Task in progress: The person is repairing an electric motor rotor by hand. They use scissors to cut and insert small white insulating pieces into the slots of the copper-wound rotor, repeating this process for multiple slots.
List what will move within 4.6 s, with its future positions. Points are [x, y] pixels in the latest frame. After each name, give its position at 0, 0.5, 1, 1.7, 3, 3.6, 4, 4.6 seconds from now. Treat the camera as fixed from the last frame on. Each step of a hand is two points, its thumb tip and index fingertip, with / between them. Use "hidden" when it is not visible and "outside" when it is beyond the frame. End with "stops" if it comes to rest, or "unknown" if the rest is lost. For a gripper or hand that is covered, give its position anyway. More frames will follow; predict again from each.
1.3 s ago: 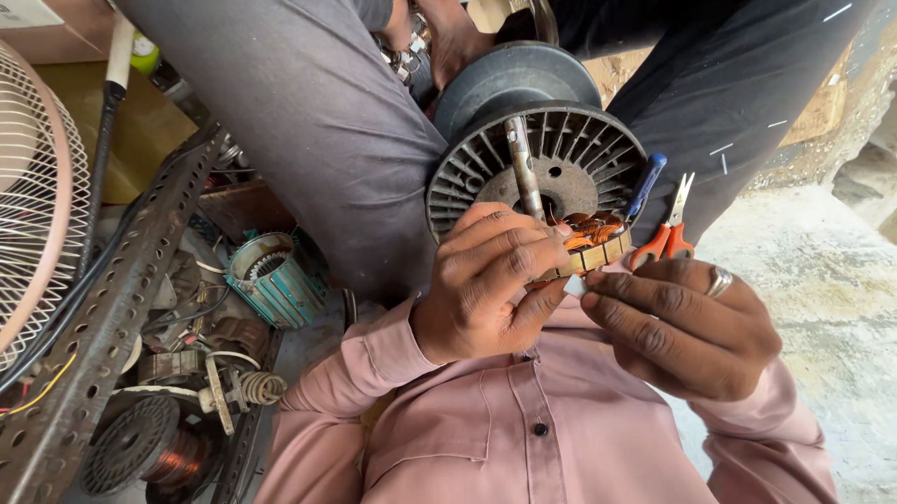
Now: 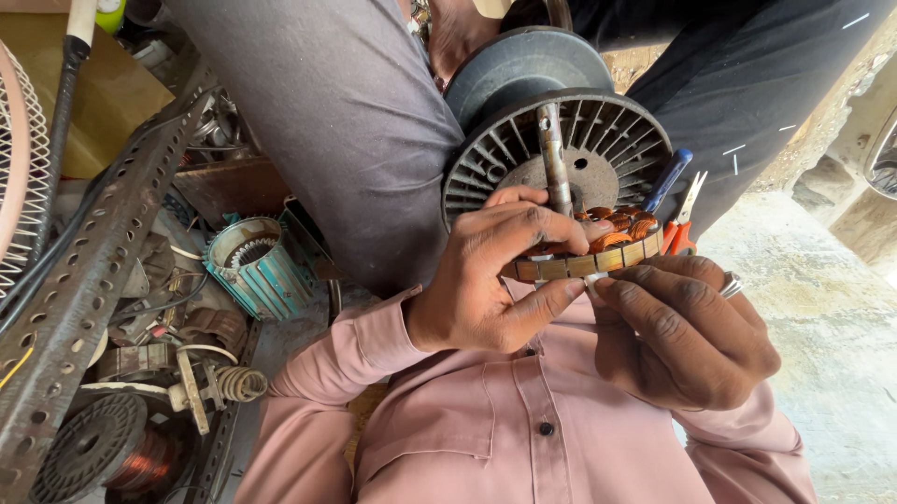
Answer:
copper-wound motor rotor with shaft: [582, 245] [577, 252] [571, 251] [561, 244] [571, 256] [552, 192] stops
orange-handled scissors: [681, 224] [681, 224] [681, 224] [681, 224] [681, 224] [679, 209] [669, 225] [675, 203]
left hand: [573, 284]/[576, 250] [564, 301]/[566, 254] [551, 301]/[562, 243] [561, 280]/[545, 255] [575, 284]/[566, 266] [520, 319]/[474, 300] [508, 206]/[487, 210] outside
right hand: [608, 272]/[614, 273] [606, 284]/[602, 277] [581, 285]/[602, 284] [581, 303]/[618, 299] [602, 292]/[602, 261] [674, 253]/[692, 234] [660, 273]/[710, 216] [682, 250]/[710, 187]

